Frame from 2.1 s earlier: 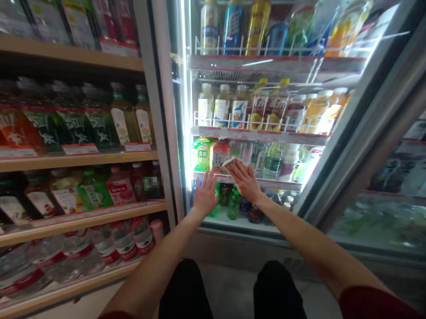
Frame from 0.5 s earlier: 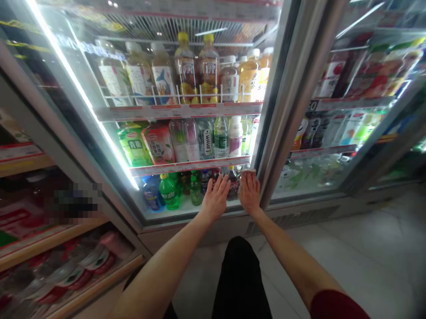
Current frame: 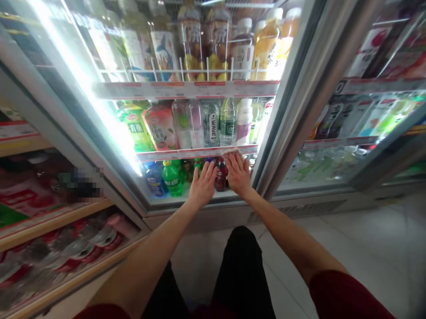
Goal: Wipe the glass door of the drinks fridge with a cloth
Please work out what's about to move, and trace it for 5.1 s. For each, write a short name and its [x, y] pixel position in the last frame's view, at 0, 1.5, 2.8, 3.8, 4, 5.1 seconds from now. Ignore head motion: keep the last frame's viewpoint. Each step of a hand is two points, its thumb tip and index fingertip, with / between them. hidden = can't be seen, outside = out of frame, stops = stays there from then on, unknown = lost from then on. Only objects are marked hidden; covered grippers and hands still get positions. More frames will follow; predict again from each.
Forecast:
small folded pale cloth: [232, 158] [155, 171] [117, 151] [104, 140] [121, 132] [178, 123]
left hand: [212, 185]/[217, 168] [141, 194]/[138, 174] [114, 186]/[106, 164] [104, 174]/[92, 148] [114, 172]/[105, 147] [162, 149]/[156, 121]
right hand: [230, 173]/[224, 161] [164, 183]/[145, 175] [133, 169]/[109, 159] [120, 154]/[92, 141] [136, 151]/[110, 135] [183, 144]/[170, 125]

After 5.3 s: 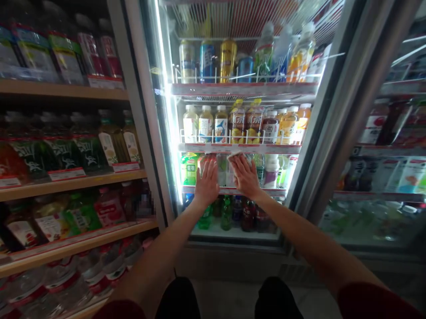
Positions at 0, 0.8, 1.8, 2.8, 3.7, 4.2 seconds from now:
small folded pale cloth: [236, 159] [190, 153] [195, 115] [257, 128] [295, 138] [306, 107]
left hand: [217, 184]/[217, 165] [180, 179]/[176, 161] [183, 154]/[176, 135] [231, 157]/[232, 136] [262, 160]/[268, 141] [250, 140]/[256, 119]
right hand: [234, 178]/[230, 163] [194, 168]/[182, 155] [196, 137]/[186, 120] [249, 147]/[251, 128] [288, 150]/[292, 132] [291, 123]/[296, 103]

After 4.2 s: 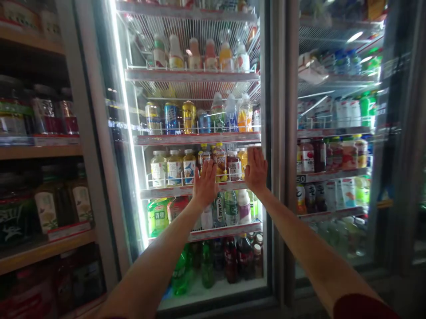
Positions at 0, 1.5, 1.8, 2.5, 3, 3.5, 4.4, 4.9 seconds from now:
small folded pale cloth: [254, 153] [186, 153] [186, 153] [125, 165] [122, 161] [153, 160] [181, 164] [164, 167]
left hand: [216, 183]/[216, 164] [190, 173]/[189, 160] [194, 164]/[197, 154] [146, 173]/[138, 159] [150, 169]/[137, 155] [170, 174]/[164, 158] [186, 180]/[186, 164] [175, 184]/[164, 166]
right hand: [246, 166]/[247, 150] [195, 166]/[188, 147] [207, 172]/[203, 156] [183, 180]/[174, 167] [195, 178]/[187, 166] [200, 179]/[194, 166] [204, 180]/[197, 166] [170, 183]/[165, 169]

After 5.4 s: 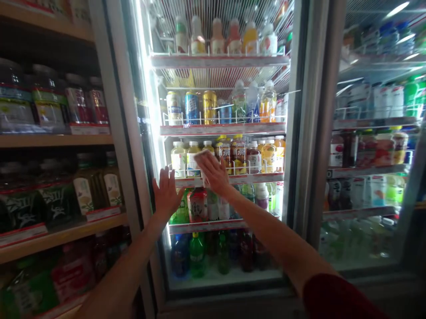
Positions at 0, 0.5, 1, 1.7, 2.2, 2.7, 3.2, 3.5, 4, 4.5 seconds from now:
small folded pale cloth: [203, 159] [243, 159] [285, 165] [234, 187] [215, 203] [214, 217] [237, 226] [245, 216] [263, 224] [290, 225]
left hand: [185, 185]/[174, 168] [203, 190]/[194, 173] [217, 200]/[215, 183] [214, 215]/[211, 196] [200, 235]/[194, 216] [202, 252]/[197, 230] [226, 253]/[222, 230] [234, 254]/[230, 231] [249, 252]/[246, 231] [261, 251]/[259, 230]
right hand: [207, 173]/[197, 160] [239, 174]/[235, 161] [270, 178]/[271, 162] [237, 200]/[228, 186] [221, 220]/[209, 211] [222, 235]/[209, 227] [240, 237]/[230, 225] [244, 234]/[238, 219] [261, 236]/[256, 221] [284, 229]/[283, 214]

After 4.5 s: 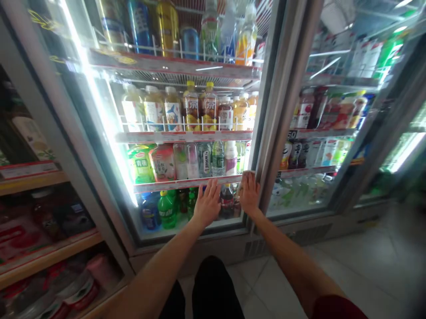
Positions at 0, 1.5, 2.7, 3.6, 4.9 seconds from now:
small folded pale cloth: [248, 178] [165, 203] [138, 216] [161, 180] [180, 171]
left hand: [219, 201]/[220, 184] [156, 228]/[152, 211] [128, 236]/[123, 218] [152, 217]/[148, 198] [173, 192]/[168, 173]
right hand: [243, 182]/[245, 170] [172, 213]/[158, 206] [145, 223]/[128, 218] [168, 200]/[155, 186] [185, 183]/[175, 170]

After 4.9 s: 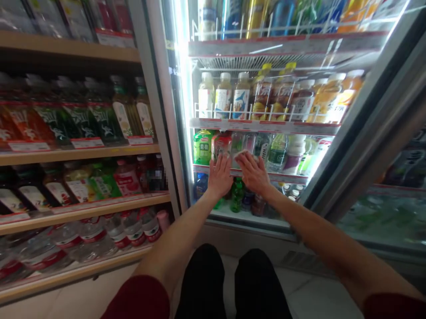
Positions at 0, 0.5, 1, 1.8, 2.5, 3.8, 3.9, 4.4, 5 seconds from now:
small folded pale cloth: [242, 158] [251, 143] [226, 153] [222, 147] [227, 159] [190, 166] [190, 165] [203, 171] [224, 168]
left hand: [231, 176]/[230, 158] [225, 173]/[222, 155] [217, 170]/[214, 151] [211, 166]/[207, 149] [213, 175]/[211, 158] [178, 189]/[174, 175] [180, 191]/[176, 177] [191, 190]/[187, 177] [209, 186]/[206, 171]
right hand: [244, 170]/[237, 156] [244, 164]/[241, 148] [231, 165]/[221, 150] [226, 159]/[217, 143] [233, 169]/[221, 159] [196, 179]/[184, 174] [198, 177]/[186, 172] [209, 177]/[196, 172] [231, 176]/[220, 169]

